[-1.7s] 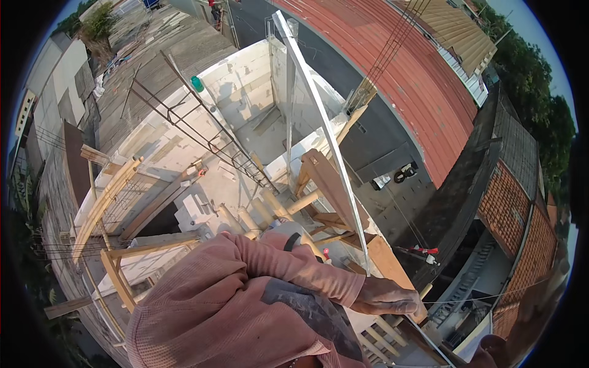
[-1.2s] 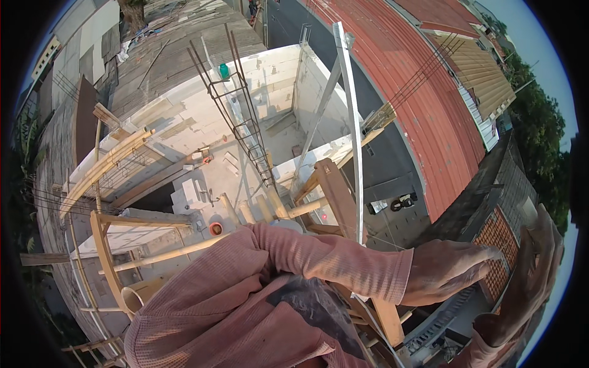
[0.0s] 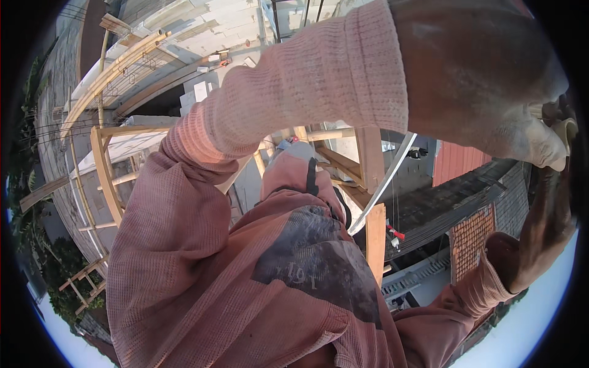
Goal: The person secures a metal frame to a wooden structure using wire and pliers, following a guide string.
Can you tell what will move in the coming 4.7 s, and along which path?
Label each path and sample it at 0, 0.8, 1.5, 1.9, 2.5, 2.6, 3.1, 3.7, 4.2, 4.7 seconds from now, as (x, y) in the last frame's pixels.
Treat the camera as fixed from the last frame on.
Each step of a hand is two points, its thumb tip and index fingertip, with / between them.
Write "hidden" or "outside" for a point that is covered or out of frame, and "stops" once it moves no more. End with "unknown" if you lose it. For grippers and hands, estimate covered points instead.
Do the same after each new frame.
short cream plastic pipe: (561, 133) (536, 73) (481, 10) outside outside outside outside outside outside outside
left hand: (544, 168)/(540, 101) (226, 190)/(220, 192) (235, 190)/(230, 193) (234, 193)/(230, 197) (234, 196)/(228, 193) (234, 195)/(228, 192) (234, 195)/(227, 194) (234, 197)/(228, 197) (235, 193)/(232, 197) (238, 199)/(229, 194)
right hand: (527, 154)/(548, 119) (516, 56)/(521, 36) (464, 0)/outside outside outside outside outside outside outside outside

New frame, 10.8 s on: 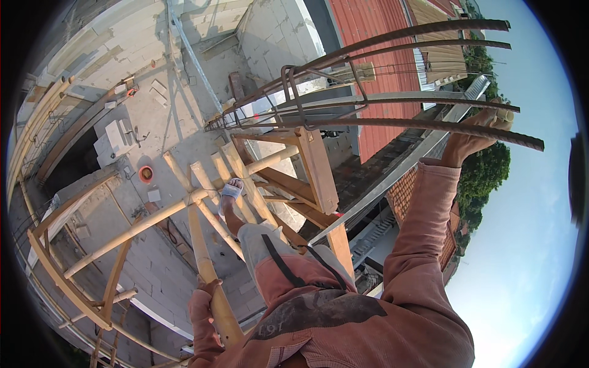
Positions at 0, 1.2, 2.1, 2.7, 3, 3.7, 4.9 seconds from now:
right hand: (485, 100)/(500, 104) (487, 99)/(498, 99) (490, 98)/(500, 102) (490, 99)/(499, 101) (491, 99)/(498, 103) (491, 100)/(499, 101) (497, 104)/(494, 107)

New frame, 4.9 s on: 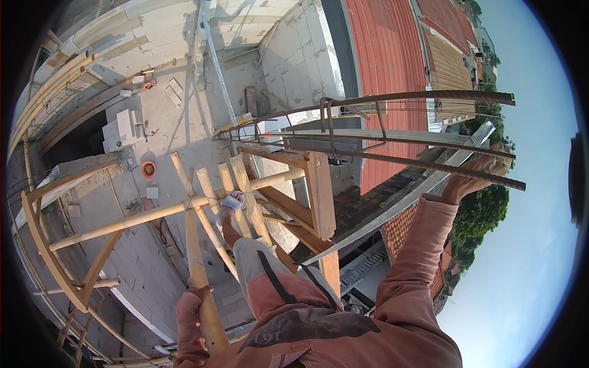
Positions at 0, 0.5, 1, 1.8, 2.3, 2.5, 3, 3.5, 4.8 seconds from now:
short cream plastic pipe: (502, 162) (500, 161) (501, 157) (503, 153) (486, 170) (484, 174) (481, 175) stops
right hand: (499, 149)/(496, 151) (496, 144)/(503, 147) (494, 143)/(498, 145) (494, 142)/(502, 143) (482, 156)/(492, 152) (480, 161)/(490, 159) (474, 161)/(484, 160) (473, 166)/(482, 164) (472, 167)/(484, 165)

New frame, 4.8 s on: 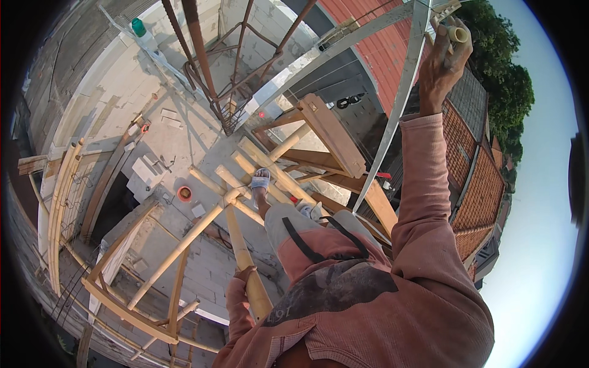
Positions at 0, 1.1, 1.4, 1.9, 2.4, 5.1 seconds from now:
short cream plastic pipe: (457, 37) (453, 33) (453, 32) (450, 25) (451, 25) (444, 22)
right hand: (439, 28)/(455, 21) (439, 26)/(450, 18) (435, 25)/(451, 18) (434, 19)/(445, 10) (435, 18)/(446, 10) (429, 16)/(443, 10)

